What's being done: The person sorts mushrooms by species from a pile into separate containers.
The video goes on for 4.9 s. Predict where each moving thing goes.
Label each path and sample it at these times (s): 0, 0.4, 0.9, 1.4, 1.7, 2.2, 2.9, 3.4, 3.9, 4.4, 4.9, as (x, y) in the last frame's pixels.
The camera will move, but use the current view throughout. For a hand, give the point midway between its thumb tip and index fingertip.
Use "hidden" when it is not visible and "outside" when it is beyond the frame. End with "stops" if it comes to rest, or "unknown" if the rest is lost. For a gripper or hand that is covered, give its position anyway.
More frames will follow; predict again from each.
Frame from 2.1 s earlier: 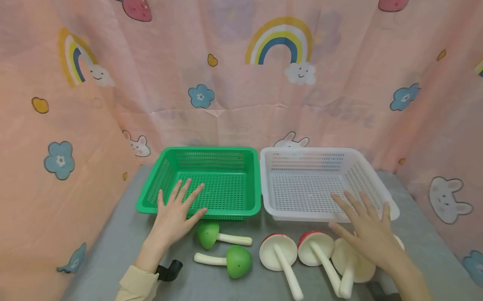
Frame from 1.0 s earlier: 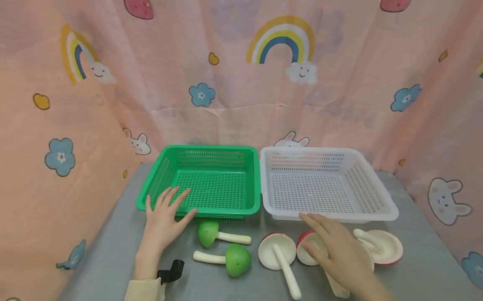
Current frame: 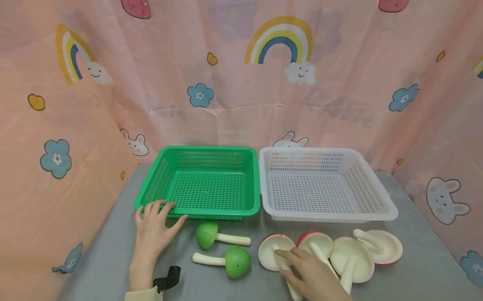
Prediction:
red-capped toy mushroom: (280, 258) (280, 258) (280, 258) (278, 254) (275, 242) (264, 216) (240, 189) (229, 181) (225, 189) (224, 195) (227, 194)
right hand: (284, 260) (285, 262) (284, 264) (284, 259) (281, 248) (271, 224) (248, 193) (236, 183) (234, 190) (236, 195) (239, 195)

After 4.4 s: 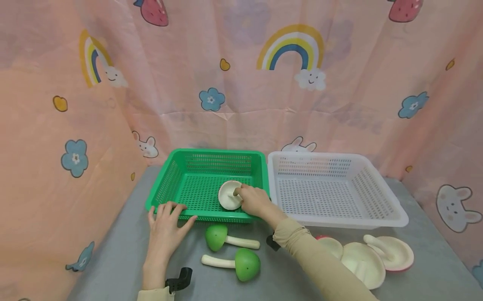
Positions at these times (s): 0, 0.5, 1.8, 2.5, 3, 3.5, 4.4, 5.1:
red-capped toy mushroom: (331, 249) (331, 249) (331, 249) (328, 257) (327, 258) (327, 257) (314, 245) (264, 209)
right hand: (245, 198) (248, 197) (303, 226) (326, 249) (330, 256) (331, 258) (321, 247) (274, 212)

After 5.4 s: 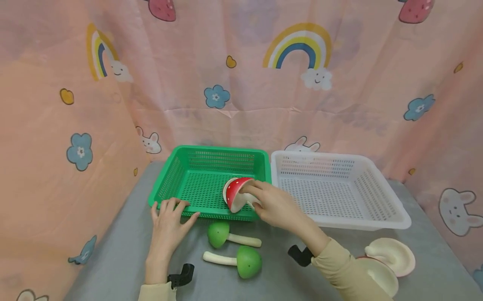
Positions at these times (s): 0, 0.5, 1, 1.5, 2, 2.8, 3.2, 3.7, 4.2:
red-capped toy mushroom: (243, 196) (220, 190) (209, 194) (213, 197) stops
right hand: (254, 198) (232, 188) (222, 193) (229, 195) (256, 195) (314, 224) (342, 241) (364, 250) (371, 243)

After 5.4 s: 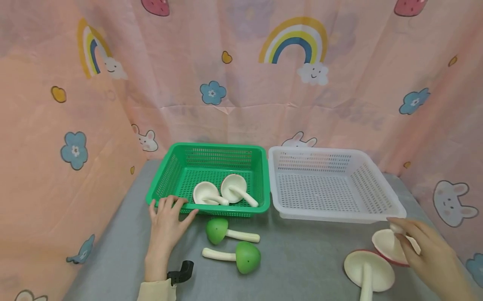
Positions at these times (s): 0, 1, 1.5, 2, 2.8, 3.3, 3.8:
red-capped toy mushroom: (395, 243) (335, 211) (287, 186) (259, 167) (246, 164) stops
right hand: (397, 227) (342, 192) (292, 165) (261, 147) (251, 147) (253, 152) (275, 164)

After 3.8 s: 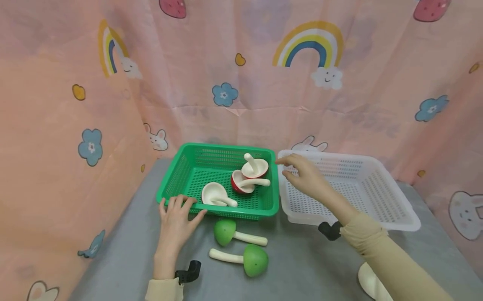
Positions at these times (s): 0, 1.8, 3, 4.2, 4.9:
red-capped toy mushroom: (374, 283) (384, 284) (341, 250) (260, 191) (253, 201)
right hand: (285, 168) (385, 258) (359, 231) (280, 178) (263, 186)

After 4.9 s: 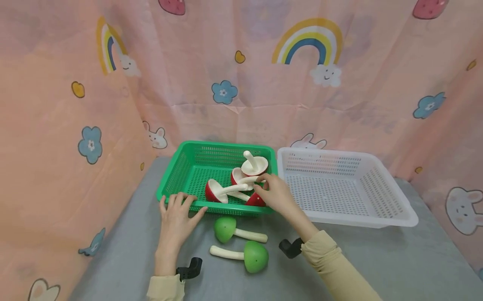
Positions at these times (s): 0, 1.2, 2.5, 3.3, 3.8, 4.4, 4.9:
green-capped toy mushroom: (248, 257) (248, 257) (248, 257) (252, 256) (252, 256) (283, 242) (315, 212)
left hand: (210, 203) (210, 204) (244, 239) (267, 261) (269, 260) (299, 245) (331, 216)
right hand: (263, 184) (261, 240) (340, 217) (366, 218) stops

